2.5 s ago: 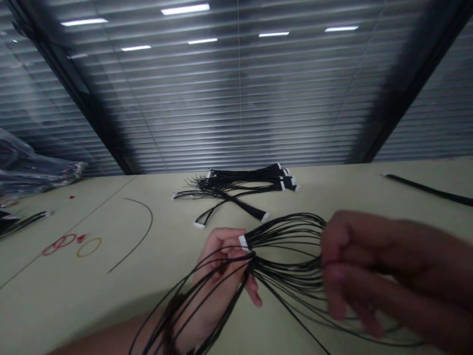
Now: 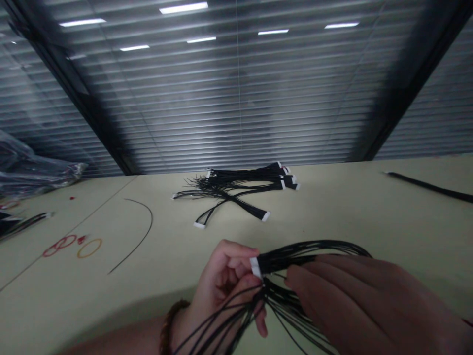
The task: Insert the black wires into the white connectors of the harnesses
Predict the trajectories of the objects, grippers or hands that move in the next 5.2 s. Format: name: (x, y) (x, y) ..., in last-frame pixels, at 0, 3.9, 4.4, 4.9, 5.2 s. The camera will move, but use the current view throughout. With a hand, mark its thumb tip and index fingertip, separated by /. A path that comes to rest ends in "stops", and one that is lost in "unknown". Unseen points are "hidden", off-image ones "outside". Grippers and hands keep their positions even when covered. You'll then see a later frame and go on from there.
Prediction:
left hand: (256, 280)/(257, 260) (254, 277)/(255, 258) (257, 283)/(261, 265) (259, 286)/(264, 267) (261, 288)/(266, 270)
right hand: (334, 319)/(297, 302) (311, 277)/(305, 282) (305, 284)/(286, 289) (303, 280)/(289, 288) (304, 282)/(294, 296)

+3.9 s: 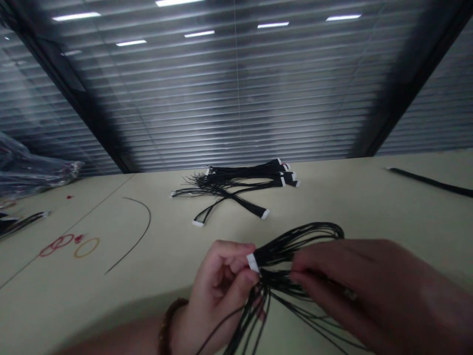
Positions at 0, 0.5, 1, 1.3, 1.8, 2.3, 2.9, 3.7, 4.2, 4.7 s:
black wire harness with white connectors: (277, 254) (278, 259) (279, 260) (280, 262) (280, 265) (279, 270) (281, 269) (272, 253) (271, 257) (275, 252)
left hand: (251, 273)/(252, 254) (254, 280)/(258, 261) (256, 283)/(261, 263) (258, 285)/(263, 266) (258, 284)/(267, 268) (261, 285)/(271, 268) (262, 287)/(267, 268) (248, 237)/(241, 229) (251, 246)/(241, 233) (248, 255)/(242, 239)
right hand: (311, 273)/(304, 278) (304, 280)/(284, 285) (302, 276)/(287, 285) (303, 278)/(292, 293) (304, 283)/(291, 294) (298, 288)/(298, 306) (308, 297)/(302, 308) (328, 283)/(336, 306) (344, 249)/(360, 281) (331, 262)/(330, 263)

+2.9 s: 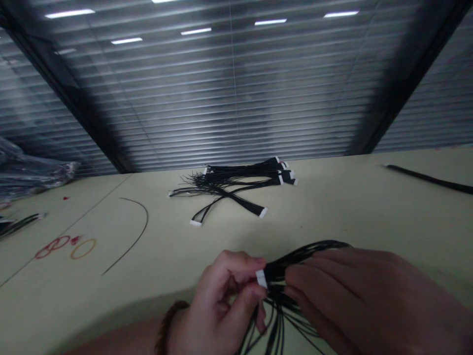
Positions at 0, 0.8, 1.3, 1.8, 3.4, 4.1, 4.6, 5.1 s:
black wire harness with white connectors: (278, 269) (269, 253) (268, 258) (272, 252) (276, 264) (262, 244) (274, 252) (275, 245)
left hand: (259, 288)/(263, 270) (245, 237)/(238, 229) (247, 247)/(238, 234) (244, 256)/(238, 240) (255, 280)/(256, 265) (239, 229)/(231, 218) (240, 256)/(239, 240) (250, 258)/(249, 247)
right hand: (305, 298)/(299, 309) (326, 283)/(333, 305) (341, 249)/(358, 282) (328, 262)/(327, 262) (310, 302)/(286, 292) (389, 165)/(359, 195) (308, 266)/(306, 272) (282, 322)/(271, 323)

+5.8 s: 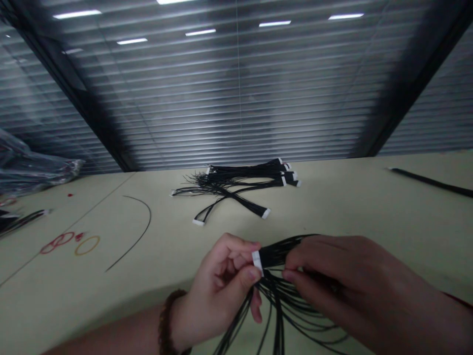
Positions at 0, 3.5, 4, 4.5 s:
black wire harness with white connectors: (277, 258) outside stops
left hand: (257, 269)/(262, 255) outside outside (265, 244)/(284, 227)

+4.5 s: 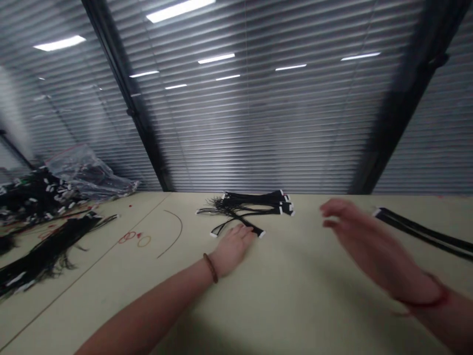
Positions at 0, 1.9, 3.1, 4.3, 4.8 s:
black wire harness with white connectors: (240, 219) (435, 169) (325, 171) (309, 202) (275, 220)

